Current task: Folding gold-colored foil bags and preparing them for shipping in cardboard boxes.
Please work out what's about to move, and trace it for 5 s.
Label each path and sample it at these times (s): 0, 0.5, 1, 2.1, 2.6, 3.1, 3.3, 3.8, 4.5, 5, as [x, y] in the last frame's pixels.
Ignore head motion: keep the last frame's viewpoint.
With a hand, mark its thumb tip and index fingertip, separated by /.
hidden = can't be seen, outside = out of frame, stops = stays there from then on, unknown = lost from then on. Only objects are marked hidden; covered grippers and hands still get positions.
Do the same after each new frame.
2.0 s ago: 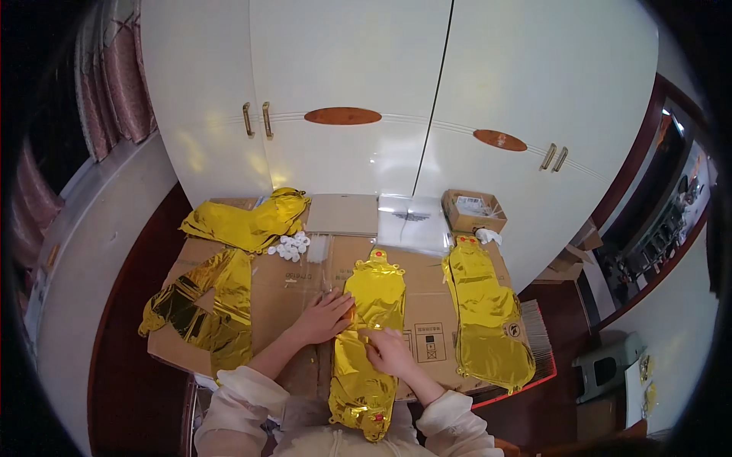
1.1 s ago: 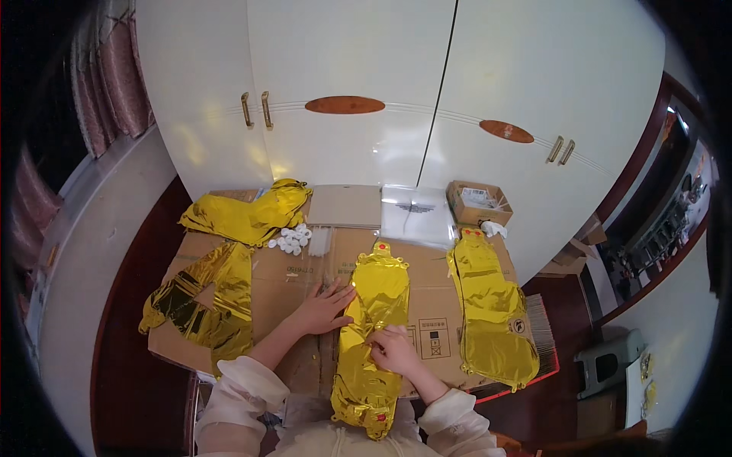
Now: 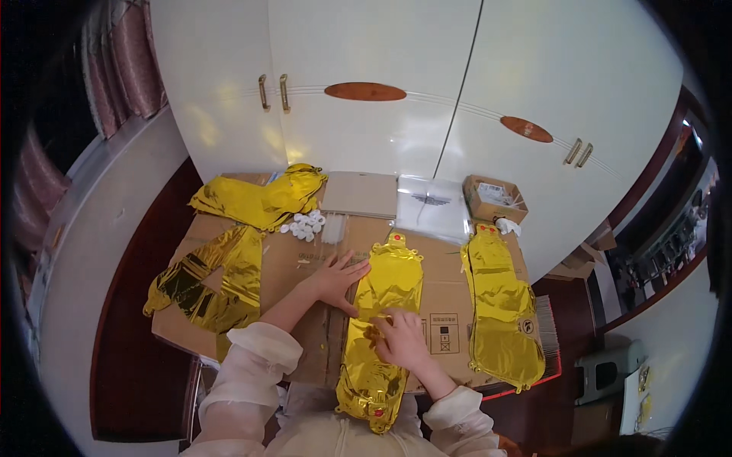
right hand: [380, 340]/[374, 321] [355, 364]/[343, 346] [347, 380]/[334, 364] [376, 354]/[363, 331] [394, 315]/[397, 291] [392, 313]/[393, 289] [373, 344]/[363, 325] [366, 376]/[348, 364] [385, 319]/[394, 308] [383, 323]/[387, 311]

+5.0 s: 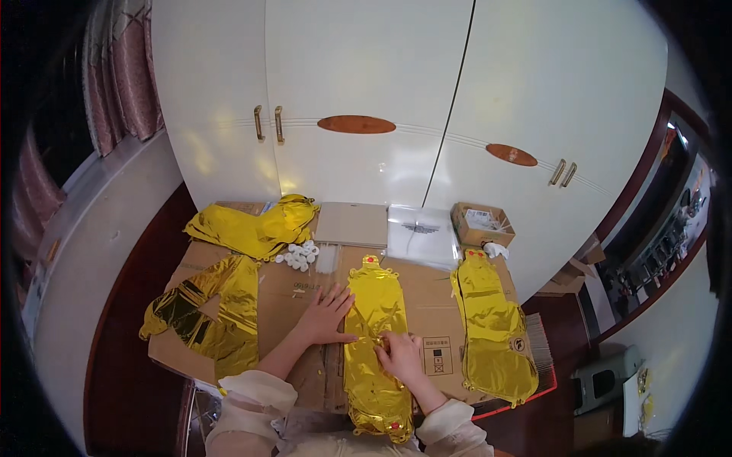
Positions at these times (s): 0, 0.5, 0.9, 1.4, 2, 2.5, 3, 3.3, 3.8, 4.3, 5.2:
FALL printed card with gray back: [351, 223] [351, 223] [351, 223] [351, 223] [351, 223] [351, 223] [351, 223] [351, 223] [354, 223] [354, 221] [374, 320]
left hand: [355, 339]/[350, 295] [355, 336]/[349, 302] [356, 334]/[350, 303] [353, 345]/[350, 301] [349, 348]/[350, 293] [351, 310]/[347, 263] [349, 287]/[344, 247] [350, 253]/[353, 236] [340, 247]/[341, 233] [337, 239]/[334, 231] [353, 350]/[358, 344]
right hand: [378, 348]/[381, 337] [379, 348]/[378, 341] [379, 349]/[377, 343] [365, 364]/[356, 352] [359, 399]/[343, 390] [359, 401]/[340, 392] [361, 401]/[342, 391] [361, 400]/[341, 391] [356, 404]/[341, 394] [358, 405]/[341, 394] [412, 331]/[426, 314]

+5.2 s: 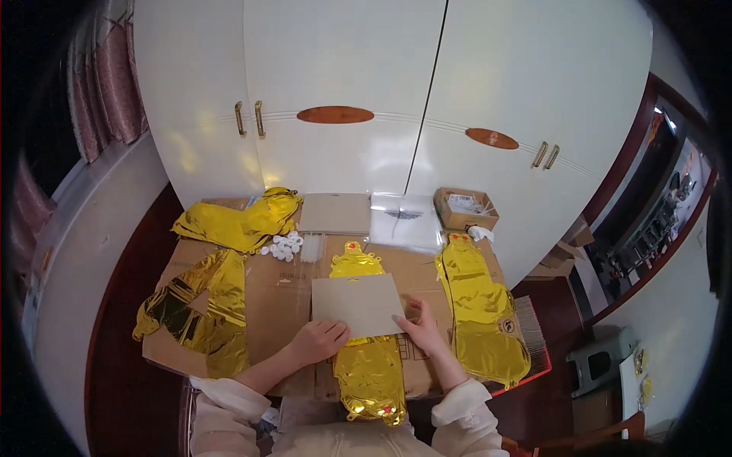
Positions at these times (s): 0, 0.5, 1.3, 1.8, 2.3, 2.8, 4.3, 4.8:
long gold foil balloon bundle: [365, 339] [365, 339] [365, 339] [365, 339] [365, 339] [365, 339] [363, 314] [361, 313]
left hand: [340, 338]/[344, 331] [348, 337]/[359, 323] [352, 343]/[365, 326] [352, 347]/[367, 331] [353, 345]/[367, 331] [352, 345]/[367, 331] [335, 331]/[344, 320] [378, 383]/[385, 354]
right hand: [398, 316]/[411, 299] [400, 334]/[399, 314] [390, 343]/[382, 334] [389, 344]/[381, 335] [397, 357]/[386, 339] [405, 405]/[376, 389] [378, 314]/[382, 303] [379, 313]/[383, 304]

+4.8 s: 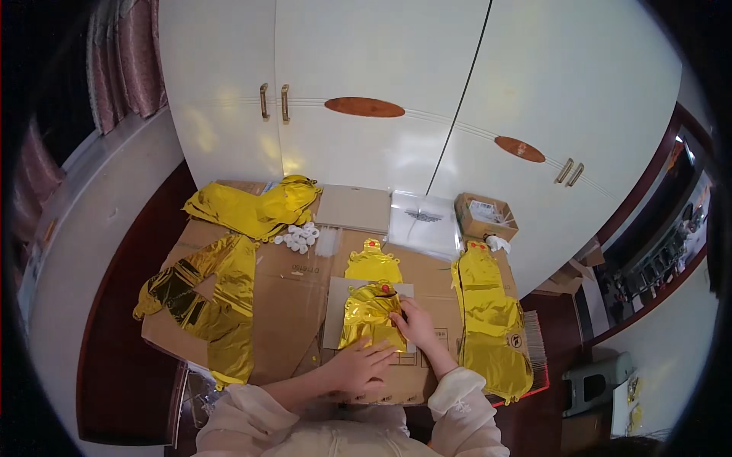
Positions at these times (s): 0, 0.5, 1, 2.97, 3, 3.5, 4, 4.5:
left hand: [383, 386]/[393, 358] [382, 382]/[394, 352] [382, 384]/[394, 352] [399, 364]/[407, 333] [399, 362]/[407, 332] [399, 346]/[393, 310] [397, 353]/[381, 303] [364, 378]/[347, 340]
right hand: [392, 315]/[396, 306] [392, 314]/[394, 303] [392, 330]/[398, 288] [387, 298]/[390, 279] [387, 298]/[390, 279] [389, 299]/[395, 275] [381, 343]/[386, 291] [380, 345]/[385, 291]

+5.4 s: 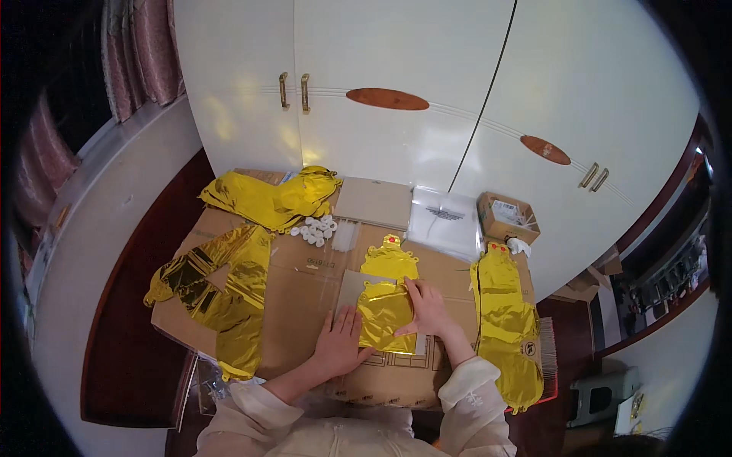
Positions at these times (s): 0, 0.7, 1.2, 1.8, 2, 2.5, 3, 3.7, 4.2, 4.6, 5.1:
long gold foil balloon bundle: [387, 307] [377, 353] [376, 356] [378, 357] [379, 356] [375, 352] [377, 349] stops
FALL printed card with gray back: [383, 311] [372, 359] [370, 361] [374, 360] [375, 359] [432, 282] [433, 296] [360, 409] [370, 382] [373, 370] [434, 316]
left hand: [372, 348]/[355, 312] [351, 390]/[351, 367] [375, 413]/[390, 399] [375, 413]/[394, 400] [374, 415]/[393, 401] [374, 412]/[394, 400] [374, 412]/[393, 399] [371, 418]/[382, 405] [368, 417]/[374, 405] [378, 411]/[385, 400] [375, 411]/[394, 398]
right hand: [396, 334]/[408, 278] [387, 381]/[401, 323] [388, 362]/[405, 320] [401, 331]/[399, 335] [404, 328]/[402, 331] [475, 277]/[475, 284] [485, 291]/[482, 296] [397, 448]/[380, 437] [400, 422]/[384, 409] [403, 408]/[387, 396] [451, 354]/[445, 336]

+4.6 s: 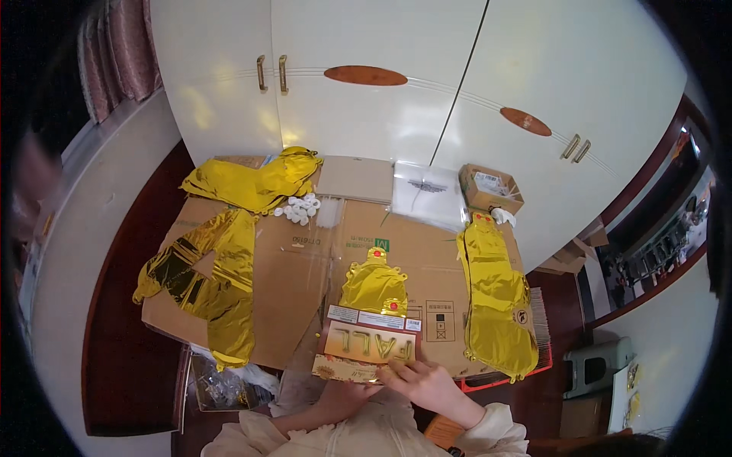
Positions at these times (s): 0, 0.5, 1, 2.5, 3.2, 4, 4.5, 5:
FALL printed card with gray back: [367, 345] [424, 287] [429, 282] [429, 282] [429, 282] [429, 282] [437, 270] [437, 271]
right hand: [401, 382]/[384, 371] [444, 324]/[437, 306] [368, 309]/[371, 305] [351, 344]/[342, 322] [352, 297]/[348, 276] [393, 346]/[392, 327] [400, 309]/[400, 291] [399, 368]/[394, 355]

